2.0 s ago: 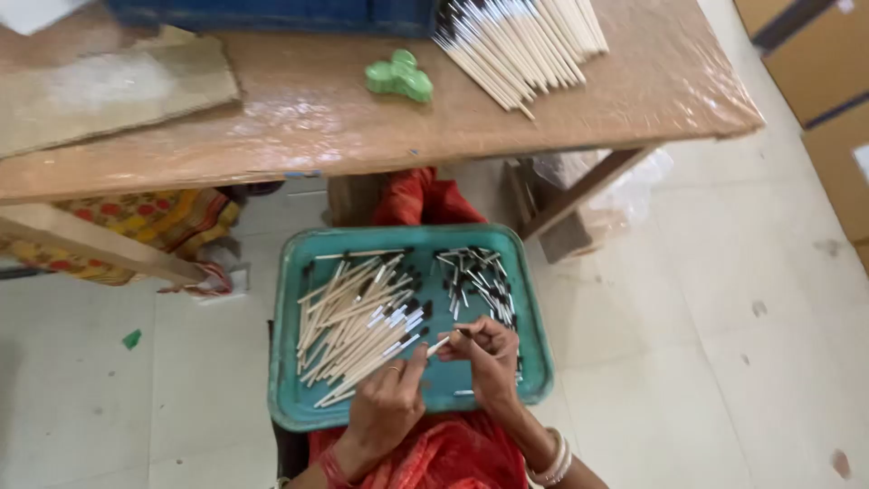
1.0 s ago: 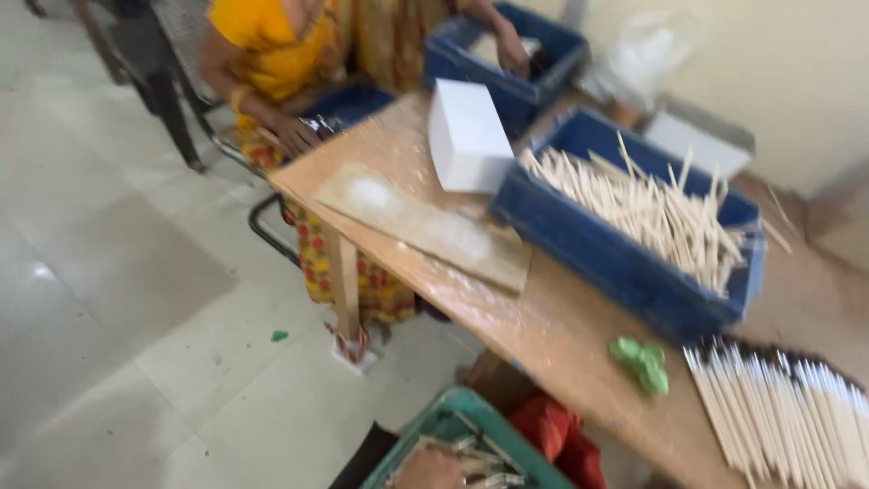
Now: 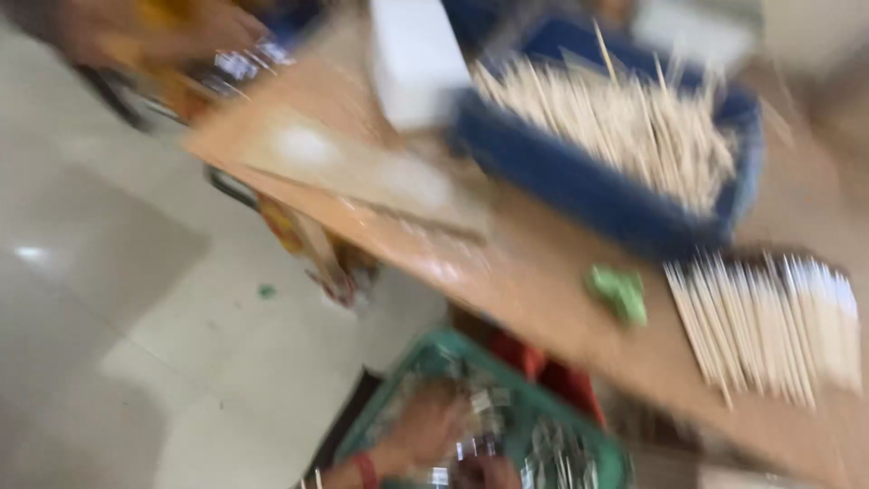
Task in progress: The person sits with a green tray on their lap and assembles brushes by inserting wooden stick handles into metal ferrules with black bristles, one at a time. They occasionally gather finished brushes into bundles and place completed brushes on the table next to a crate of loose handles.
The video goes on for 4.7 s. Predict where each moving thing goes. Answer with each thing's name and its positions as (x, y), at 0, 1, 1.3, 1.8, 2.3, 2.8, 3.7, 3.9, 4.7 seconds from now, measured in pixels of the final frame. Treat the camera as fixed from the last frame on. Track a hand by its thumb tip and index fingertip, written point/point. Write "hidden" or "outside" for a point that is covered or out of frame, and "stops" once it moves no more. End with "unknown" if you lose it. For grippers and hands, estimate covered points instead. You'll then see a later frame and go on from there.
bundle of finished brushes: (438, 411) (424, 436) (412, 453) (422, 467) (429, 443) (441, 430) (477, 477) (488, 461) (462, 414)
left hand: (457, 440)/(465, 414) (406, 399)/(409, 350) (418, 399)/(415, 354) outside/(451, 436) (428, 462)/(434, 442) (454, 457)/(457, 440) outside/(494, 424) outside/(499, 414) (476, 449)/(482, 415)

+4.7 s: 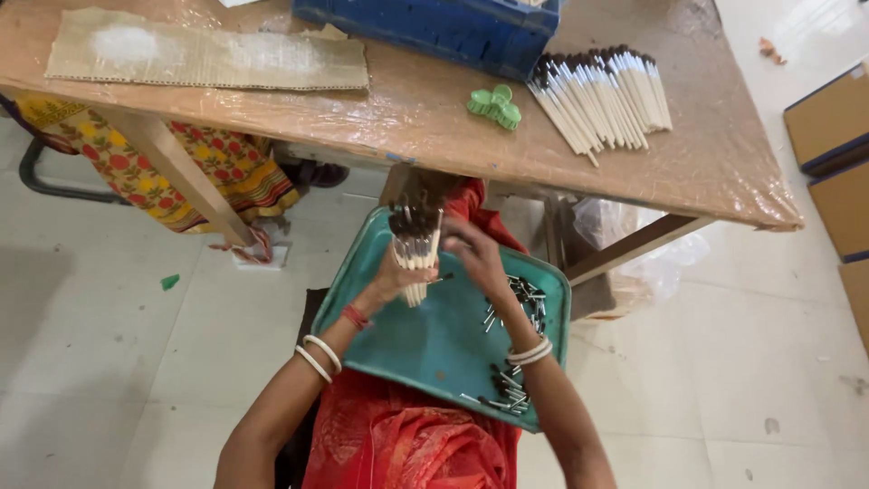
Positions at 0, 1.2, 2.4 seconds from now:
bundle of finished brushes: (414, 251) (447, 260) (453, 276)
left hand: (434, 274)/(432, 251) (463, 280)/(462, 266) (466, 297)/(468, 278)
right hand: (450, 252)/(446, 227) (485, 246)/(486, 240) (512, 280)/(485, 212)

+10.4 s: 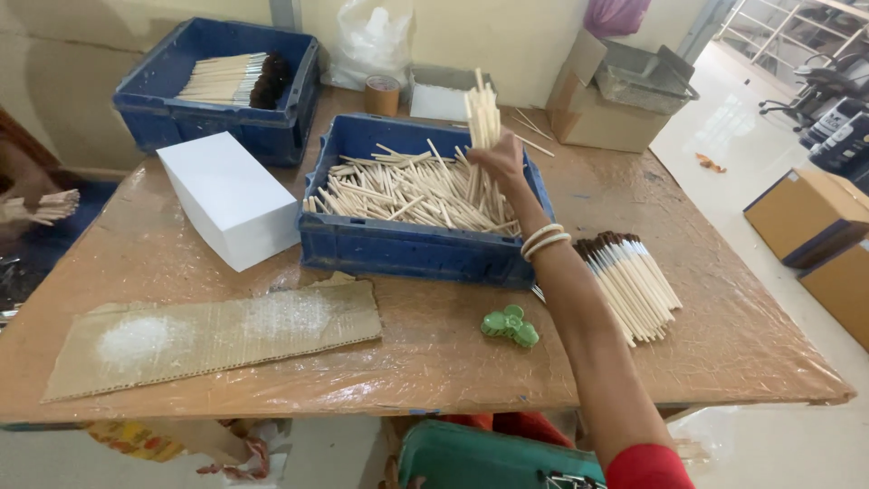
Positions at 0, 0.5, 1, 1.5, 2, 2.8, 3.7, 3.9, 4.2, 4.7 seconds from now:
large bundle of wooden handles: (485, 136) (565, 112) (609, 444) outside outside outside outside outside outside outside
right hand: (468, 161)/(476, 152) (552, 104)/(582, 93) (568, 457)/(582, 420) outside outside outside outside outside outside outside

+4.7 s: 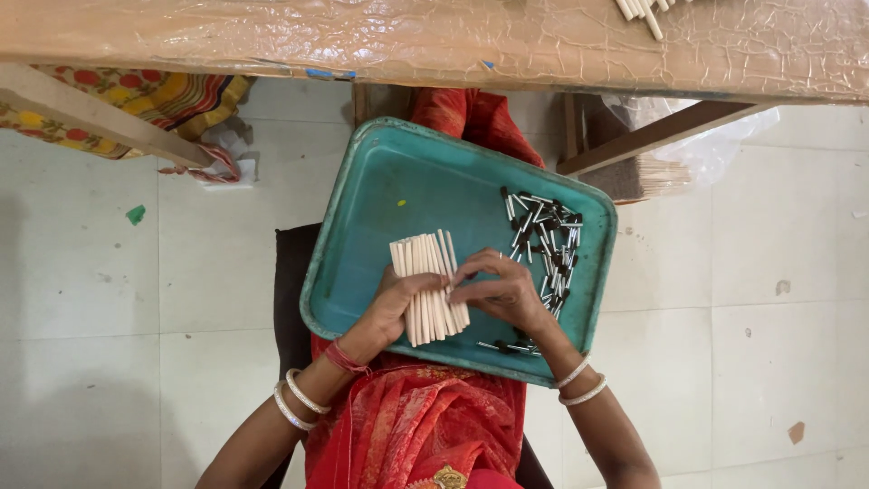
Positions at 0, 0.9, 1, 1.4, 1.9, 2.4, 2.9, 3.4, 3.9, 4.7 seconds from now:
small bunch of wooden handles: hidden (485, 195) (468, 185) (472, 217) (470, 285) (519, 243) (482, 286) (478, 294) (524, 235) (499, 277)
right hand: (459, 298)/(452, 294) (471, 207)/(488, 197) (459, 198)/(476, 183) (469, 230)/(468, 229) (462, 292)/(449, 284) (493, 254)/(490, 247) (462, 299)/(449, 287) (461, 302)/(447, 290) (515, 232)/(501, 238) (486, 281)/(472, 273)

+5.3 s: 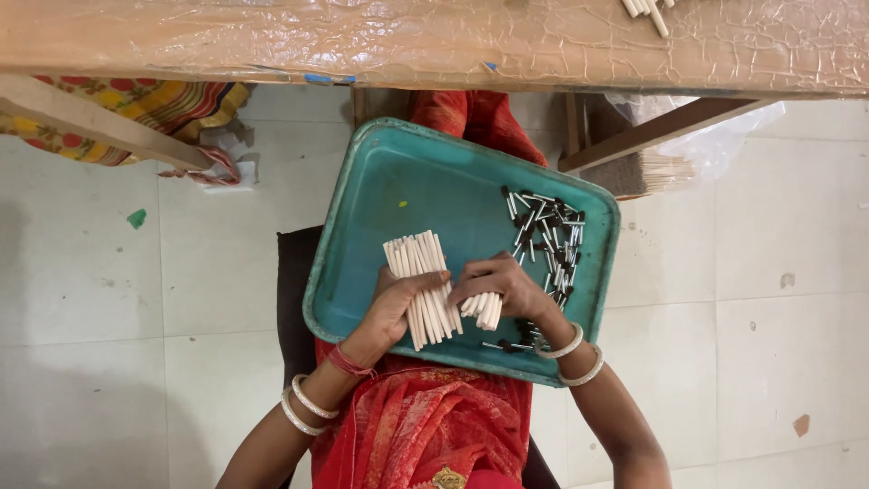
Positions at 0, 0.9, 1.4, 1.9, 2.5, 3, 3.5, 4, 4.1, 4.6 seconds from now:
small bunch of wooden handles: (482, 303) (487, 248) (502, 241) (494, 262) (472, 293) (522, 233) (502, 238) (535, 232) (529, 232) (521, 235)
left hand: (442, 277)/(439, 264) (452, 290)/(453, 277) (438, 279)/(447, 263) (433, 272)/(435, 253) (434, 271)/(436, 257) (447, 283)/(445, 268) stops
right hand: (462, 310)/(450, 299) (453, 272)/(465, 252) (481, 245)/(476, 245) (462, 282)/(464, 260) (461, 307)/(444, 288) (486, 251)/(490, 244) (468, 254)/(474, 242) (506, 234)/(500, 235) (502, 238)/(496, 234) (490, 248)/(488, 237)

